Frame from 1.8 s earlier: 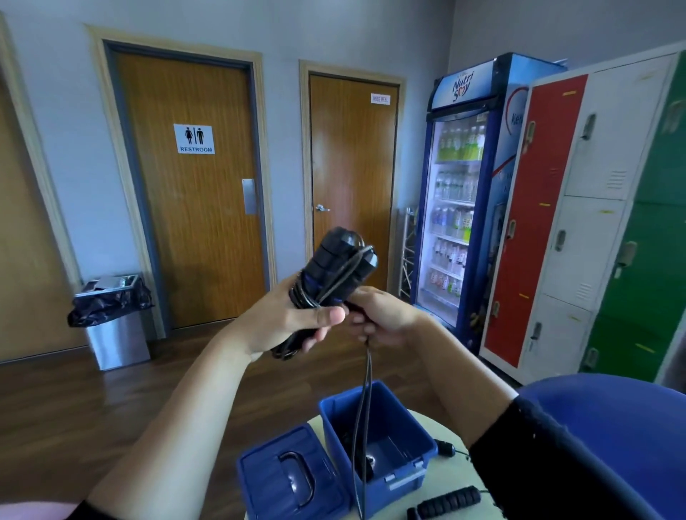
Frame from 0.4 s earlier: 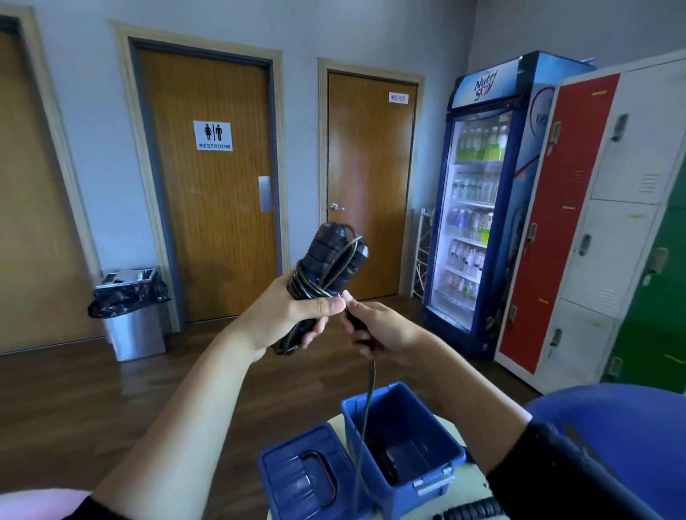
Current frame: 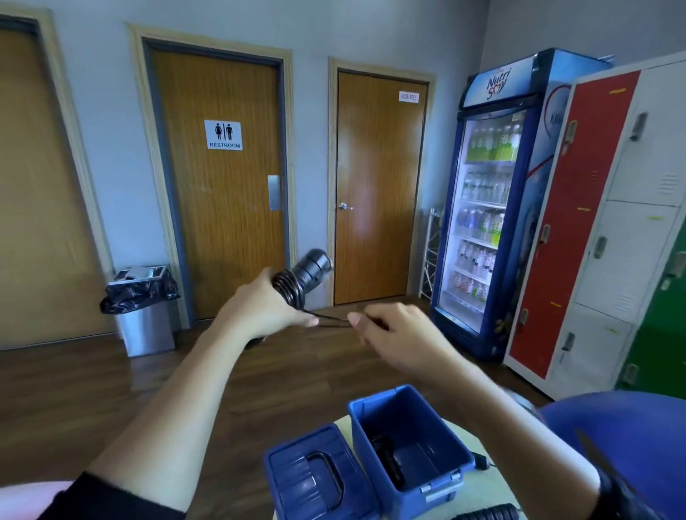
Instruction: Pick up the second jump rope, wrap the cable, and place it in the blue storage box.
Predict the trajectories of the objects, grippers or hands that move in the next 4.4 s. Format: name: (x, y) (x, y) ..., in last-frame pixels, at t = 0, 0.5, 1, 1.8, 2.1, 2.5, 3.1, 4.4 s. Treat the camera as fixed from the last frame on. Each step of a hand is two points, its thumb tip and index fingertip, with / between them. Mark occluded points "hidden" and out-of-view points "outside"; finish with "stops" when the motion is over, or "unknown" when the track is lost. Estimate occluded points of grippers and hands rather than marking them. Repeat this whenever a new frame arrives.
black jump rope: (289, 287) (317, 325) (323, 321) (274, 288) (300, 322) (317, 335) (295, 292) (340, 324)
left hand: (319, 321)/(286, 285) (343, 359)/(324, 329) (345, 345)/(341, 337) (314, 311)/(271, 280) (340, 359)/(298, 310) (334, 370)/(332, 342) (325, 309)/(310, 291) (360, 353)/(361, 334)
right hand: (348, 313)/(366, 346) (318, 290)/(345, 305) (337, 303)/(346, 313) (327, 334)/(333, 362) (312, 321)/(330, 328) (292, 300)/(329, 306) (312, 320)/(326, 350) (340, 284)/(350, 300)

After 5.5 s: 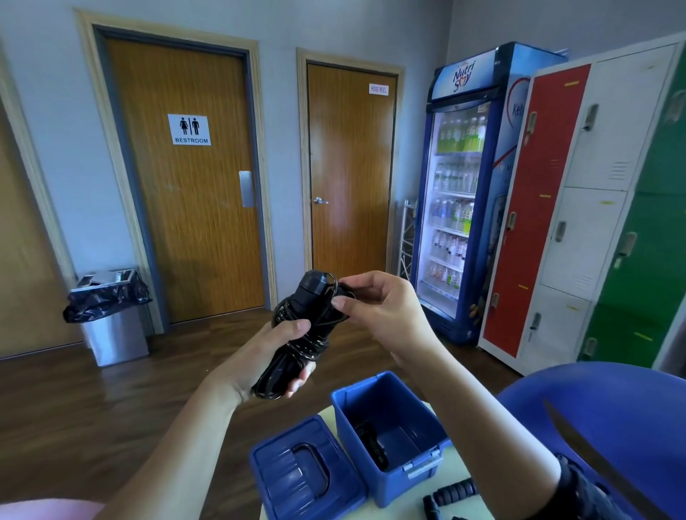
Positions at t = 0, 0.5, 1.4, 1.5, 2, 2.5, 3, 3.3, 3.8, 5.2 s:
black jump rope: (303, 330) (303, 333) (308, 334) (308, 332) (308, 327) (319, 322) (319, 310) (331, 309) (369, 319) (427, 269)
left hand: (316, 328)/(326, 339) (319, 335)/(327, 342) (322, 322)/(338, 344) (321, 316)/(337, 341) (318, 307)/(342, 338) (328, 297)/(354, 333) (333, 298)/(340, 326) (355, 338)/(329, 293) (386, 355)/(370, 295) (410, 236)/(399, 260)
right hand: (331, 302)/(338, 287) (331, 310)/(345, 307) (341, 291)/(355, 291) (340, 289)/(352, 290) (347, 272)/(339, 268) (337, 283)/(339, 274) (350, 265)/(332, 263) (348, 240)/(347, 314) (367, 281)/(377, 309) (443, 239)/(442, 258)

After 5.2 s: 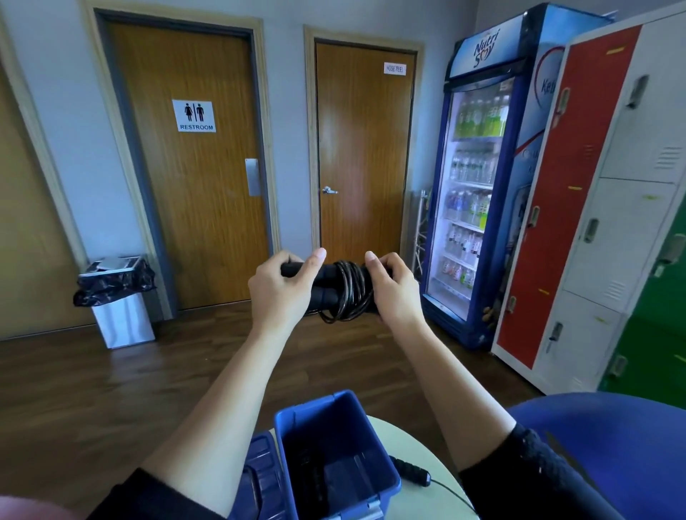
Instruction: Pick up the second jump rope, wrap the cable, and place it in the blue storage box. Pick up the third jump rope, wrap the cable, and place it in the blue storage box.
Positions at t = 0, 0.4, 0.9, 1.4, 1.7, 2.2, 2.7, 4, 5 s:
black jump rope: (341, 289) (331, 303) (334, 362) (343, 434) (337, 454) (339, 460) (342, 465) stops
left hand: (319, 246)/(307, 275) (288, 273)/(291, 302) (303, 349)/(309, 370) (293, 437)/(276, 418) (298, 454)/(276, 423) (298, 456)/(277, 426) (299, 470)/(284, 445) outside (417, 453)/(413, 464)
right hand: (371, 249)/(371, 273) (372, 259)/(365, 289) (332, 346)/(327, 353) (327, 433)/(349, 418) (326, 456)/(345, 439) (331, 451)/(350, 432) (338, 450)/(354, 435) outside outside/(408, 519)

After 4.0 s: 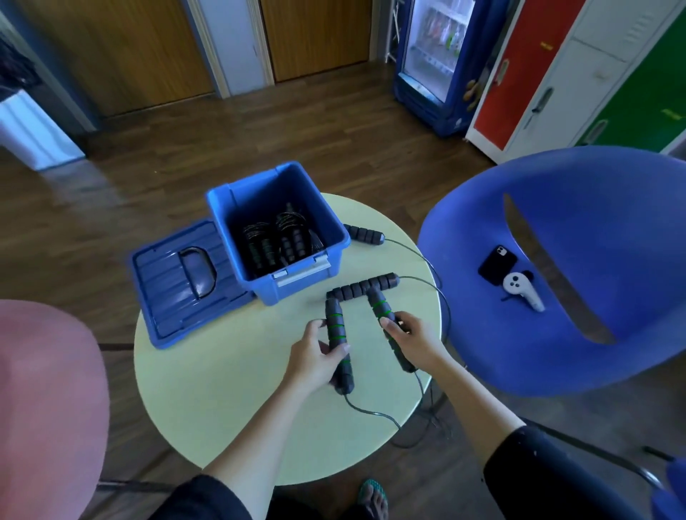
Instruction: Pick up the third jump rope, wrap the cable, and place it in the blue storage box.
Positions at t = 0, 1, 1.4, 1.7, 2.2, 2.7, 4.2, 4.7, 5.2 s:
green-striped jump rope: (362, 338) (364, 281) (309, 217) (307, 158) (267, 39) hidden hidden hidden hidden
left hand: (347, 345)/(329, 324) (334, 156)/(336, 181) (297, 97)/(281, 117) outside/(269, 72) (337, 206)/(304, 97) unknown
right hand: (380, 320)/(383, 330) (343, 275)/(333, 248) (295, 326)/(334, 200) (337, 237)/(352, 167) (234, 25)/(281, 83) outside/(116, 13) outside unknown

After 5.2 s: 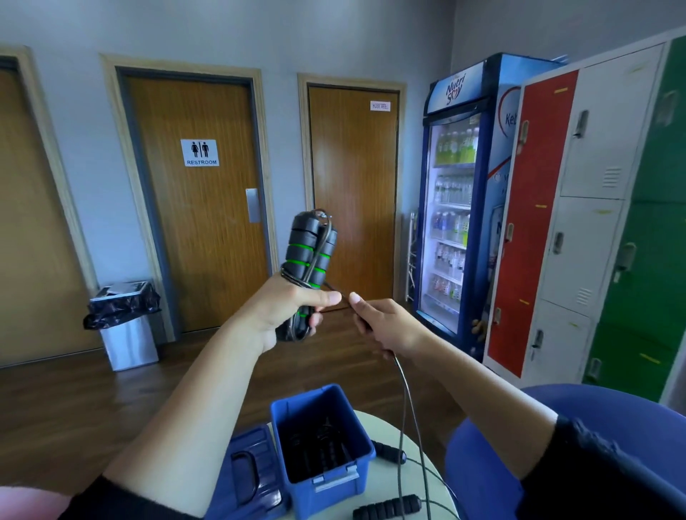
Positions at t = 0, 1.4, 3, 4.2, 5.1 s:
green-striped jump rope: (304, 277) (316, 269) (307, 270) (292, 281) (325, 342)
left hand: (344, 306)/(327, 293) (352, 301)/(343, 284) (327, 311)/(316, 293) (321, 320)/(323, 286) (316, 391)/(335, 331)
right hand: (349, 291)/(362, 330) (360, 274)/(379, 312) (344, 293)/(360, 333) (331, 285)/(340, 328) (299, 291)/(316, 289)

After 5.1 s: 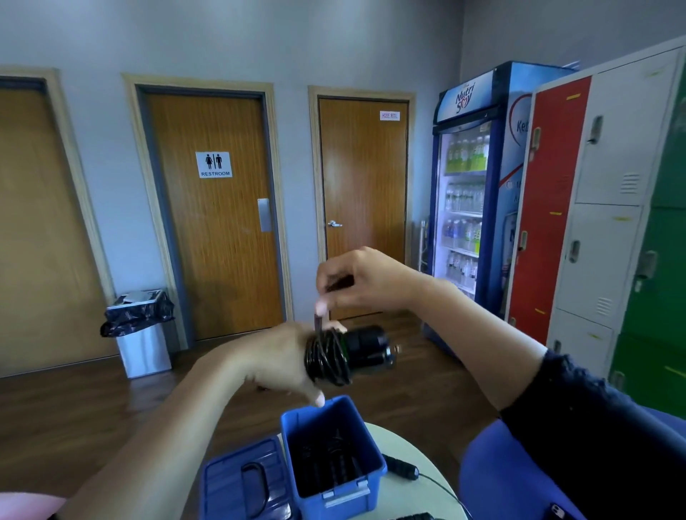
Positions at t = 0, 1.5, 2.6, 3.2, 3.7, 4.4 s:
green-striped jump rope: (334, 355) (351, 319) (333, 350) (333, 347) (336, 345) (333, 336)
left hand: (326, 405)/(345, 343) (372, 331)/(373, 313) (343, 329)/(354, 364) (335, 321)/(365, 354) (331, 311)/(373, 349) (330, 299)/(377, 339)
right hand: (309, 304)/(326, 302) (337, 274)/(350, 282) (366, 307)/(345, 305) (352, 312)/(346, 301) (349, 309)/(351, 296) (344, 307)/(351, 283)

